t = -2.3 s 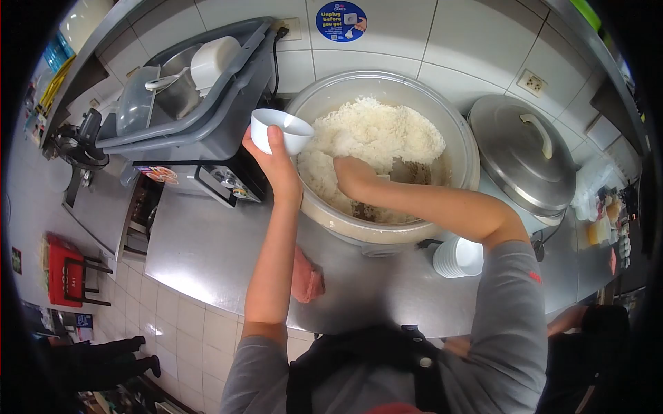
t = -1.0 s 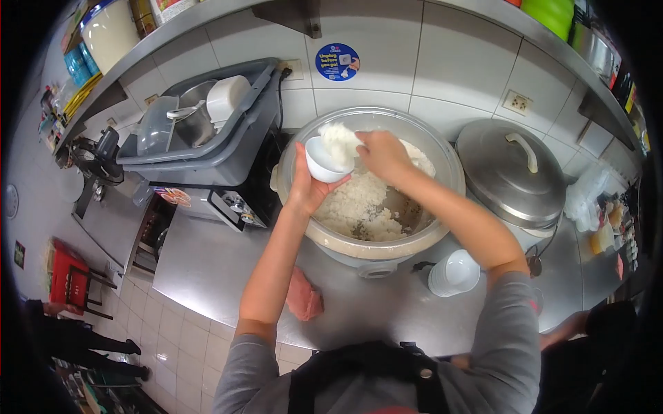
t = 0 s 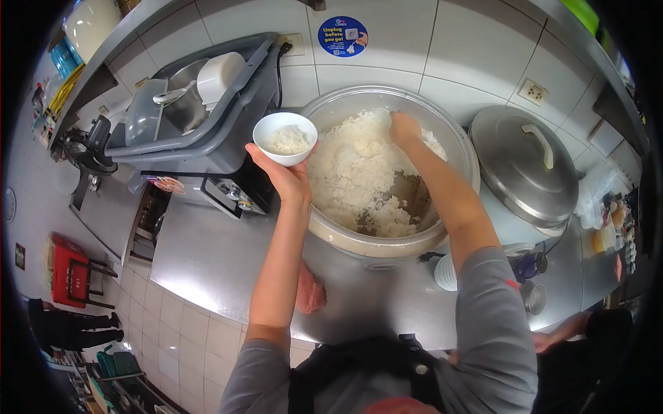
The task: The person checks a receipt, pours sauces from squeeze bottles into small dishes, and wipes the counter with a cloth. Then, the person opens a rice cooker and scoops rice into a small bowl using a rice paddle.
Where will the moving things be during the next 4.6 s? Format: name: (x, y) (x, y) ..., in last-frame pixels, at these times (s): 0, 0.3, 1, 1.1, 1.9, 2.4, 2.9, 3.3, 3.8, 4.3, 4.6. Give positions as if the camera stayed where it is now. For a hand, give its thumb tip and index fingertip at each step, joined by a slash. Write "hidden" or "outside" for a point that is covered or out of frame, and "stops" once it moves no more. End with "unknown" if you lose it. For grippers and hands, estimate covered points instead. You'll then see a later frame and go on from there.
white plastic rice paddle: (391, 124) (381, 126) (373, 134) (374, 136) (374, 140) (372, 141) (367, 153) (345, 175) (330, 182) (333, 196) (365, 172)
left hand: (245, 147)/(269, 123) (246, 145)/(270, 122) (250, 142)/(272, 124) (251, 141)/(273, 124) (261, 134)/(280, 122) stops
right hand: (396, 123)/(392, 115) (386, 127)/(383, 120) (379, 135)/(373, 126) (379, 135)/(374, 127) (378, 139)/(378, 137) (375, 141)/(377, 138) (363, 150)/(363, 148) (345, 173)/(347, 171) (337, 183)/(338, 181) (340, 190)/(342, 191) (371, 166)/(372, 168)

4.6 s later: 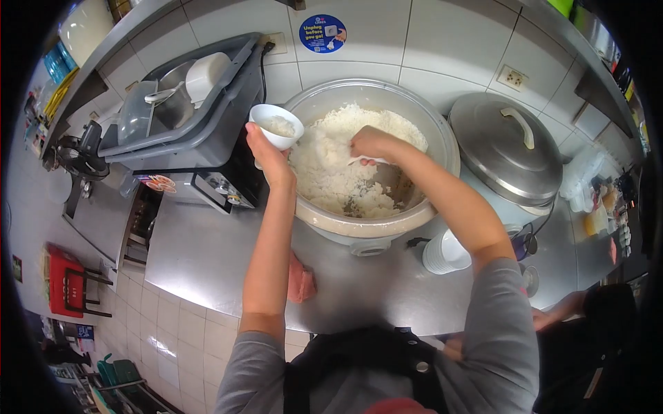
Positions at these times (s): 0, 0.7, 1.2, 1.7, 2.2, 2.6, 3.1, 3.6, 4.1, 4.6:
small white bowl: (277, 126) (304, 138) (303, 134) (300, 133) (304, 134) (296, 129) (280, 127) stops
white plastic rice paddle: (347, 158) (331, 131) (336, 122) (330, 116) (333, 126) (328, 114) (366, 113) (343, 129) (347, 140) (331, 154)
left hand: (246, 123)/(258, 117) (275, 119)/(309, 119) (269, 115)/(309, 111) (267, 117)/(308, 111) (270, 114)/(313, 113) (260, 118)/(297, 109) (241, 127)/(266, 111) stops
right hand: (352, 153)/(353, 154) (326, 133)/(317, 122) (345, 123)/(322, 110) (348, 119)/(321, 109) (346, 125)/(327, 110) (343, 125)/(332, 106) (368, 112)/(366, 109) (345, 128)/(343, 127) (343, 137)/(342, 135) (331, 155)/(332, 153)

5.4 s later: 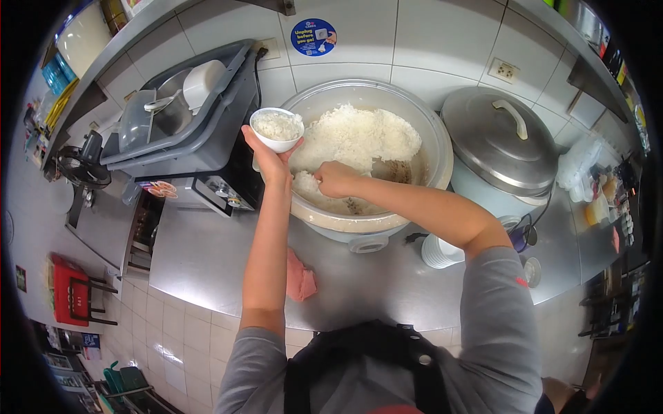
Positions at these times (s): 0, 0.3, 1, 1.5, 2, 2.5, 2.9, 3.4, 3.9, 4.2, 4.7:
small white bowl: (277, 129) (279, 130) (290, 137) (292, 135) (293, 135) (290, 131) (283, 129) (295, 133) (289, 129) (266, 130) (266, 129)
white plastic rice paddle: (317, 184) (339, 185) (308, 124) (318, 126) (312, 123) (325, 101) (330, 114) (313, 124) (328, 97) (377, 110) (361, 120)
left hand: (243, 125)/(263, 115) (246, 124)/(267, 115) (260, 125)/(291, 115) (259, 121)/(296, 112) (260, 120)/(296, 113) (257, 122)/(292, 110) (248, 124)/(278, 109) (259, 120)/(303, 113) (256, 122)/(288, 114) (234, 132)/(252, 119) (232, 134)/(250, 119)
right hand: (324, 181)/(321, 182) (343, 179)/(346, 182) (319, 133)/(295, 119) (340, 129)/(312, 126) (328, 127)/(303, 118) (332, 115)/(316, 99) (333, 131)/(326, 108) (339, 131)/(308, 126) (333, 99)/(317, 90) (374, 108)/(372, 104) (365, 119)/(364, 116)

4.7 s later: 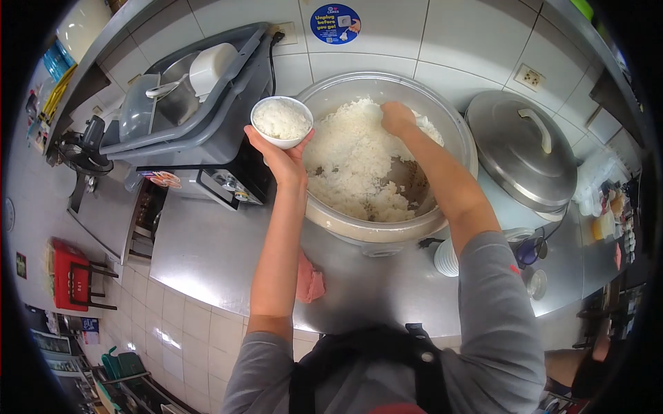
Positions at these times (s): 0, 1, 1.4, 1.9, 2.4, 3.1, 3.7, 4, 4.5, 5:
small white bowl: (282, 122) (282, 124) (282, 124) (282, 124) (283, 124) (317, 127) (319, 127) (324, 130) (332, 134) (316, 125)
white plastic rice paddle: (382, 116) (349, 140) (338, 156) (328, 166) (336, 186) (344, 124) (369, 108) (355, 121) (369, 119) (370, 115)
left hand: (243, 127)/(264, 110) (245, 128)/(266, 111) (245, 129)/(266, 111) (245, 127)/(262, 112) (247, 126)/(265, 110) (283, 110)/(319, 110) (285, 110)/(325, 109) (288, 109)/(329, 111) (298, 108)/(338, 114) (285, 114)/(326, 113)
right hand: (387, 115)/(385, 112) (351, 139)/(353, 136) (339, 149)/(343, 155) (329, 162)/(333, 159) (336, 177)/(337, 177) (355, 133)/(343, 107) (374, 124)/(360, 99) (375, 126)/(355, 109) (381, 123)/(364, 103) (371, 125)/(361, 99)

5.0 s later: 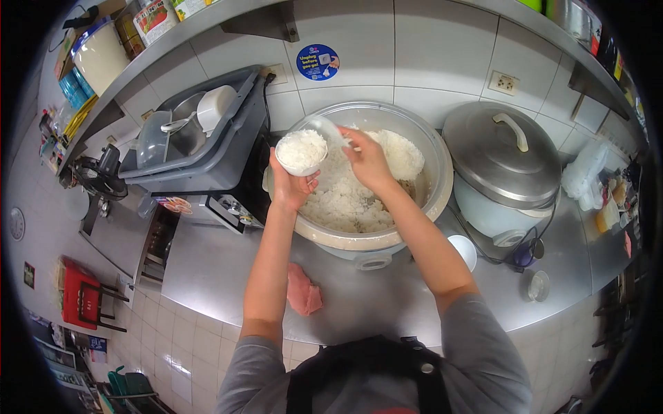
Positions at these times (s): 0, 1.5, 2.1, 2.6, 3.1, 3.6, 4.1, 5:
white plastic rice paddle: (342, 140) (347, 145) (344, 152) (316, 157) (337, 133) (359, 126) (383, 157) (370, 165)
left hand: (275, 145)/(310, 143) (277, 144)/(310, 137) (271, 145)/(295, 131) (268, 144)/(293, 131) (272, 142)/(302, 133) (278, 143)/(306, 137) (283, 145)/(304, 139) (295, 146)/(311, 142)
right hand: (344, 148)/(332, 128) (348, 147)/(339, 129) (340, 154)/(346, 136) (313, 162)/(319, 138) (340, 147)/(329, 129) (362, 134)/(353, 115) (383, 167)/(392, 144) (370, 183)/(362, 174)

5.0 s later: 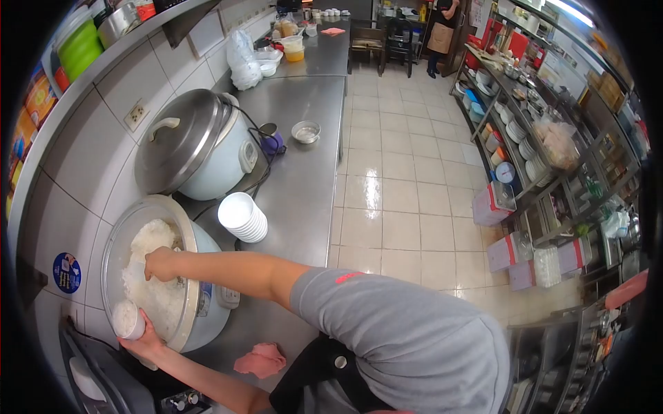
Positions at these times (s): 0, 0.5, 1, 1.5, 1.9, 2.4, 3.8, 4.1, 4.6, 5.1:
white plastic rice paddle: (143, 269) (151, 280) (163, 296) (167, 301) (168, 300) (162, 292) outside outside outside outside
left hand: (116, 325)/(118, 312) (115, 334)/(115, 312) (116, 342)/(119, 323) (114, 345)/(114, 320) (123, 351)/(116, 320) (131, 363)/(118, 332) (125, 353)/(119, 327) stops
right hand: (156, 274)/(150, 278) (162, 290)/(158, 277) (171, 297)/(171, 292) (174, 303)/(173, 295) (173, 299)/(173, 295) (166, 291)/(170, 287) outside outside outside outside

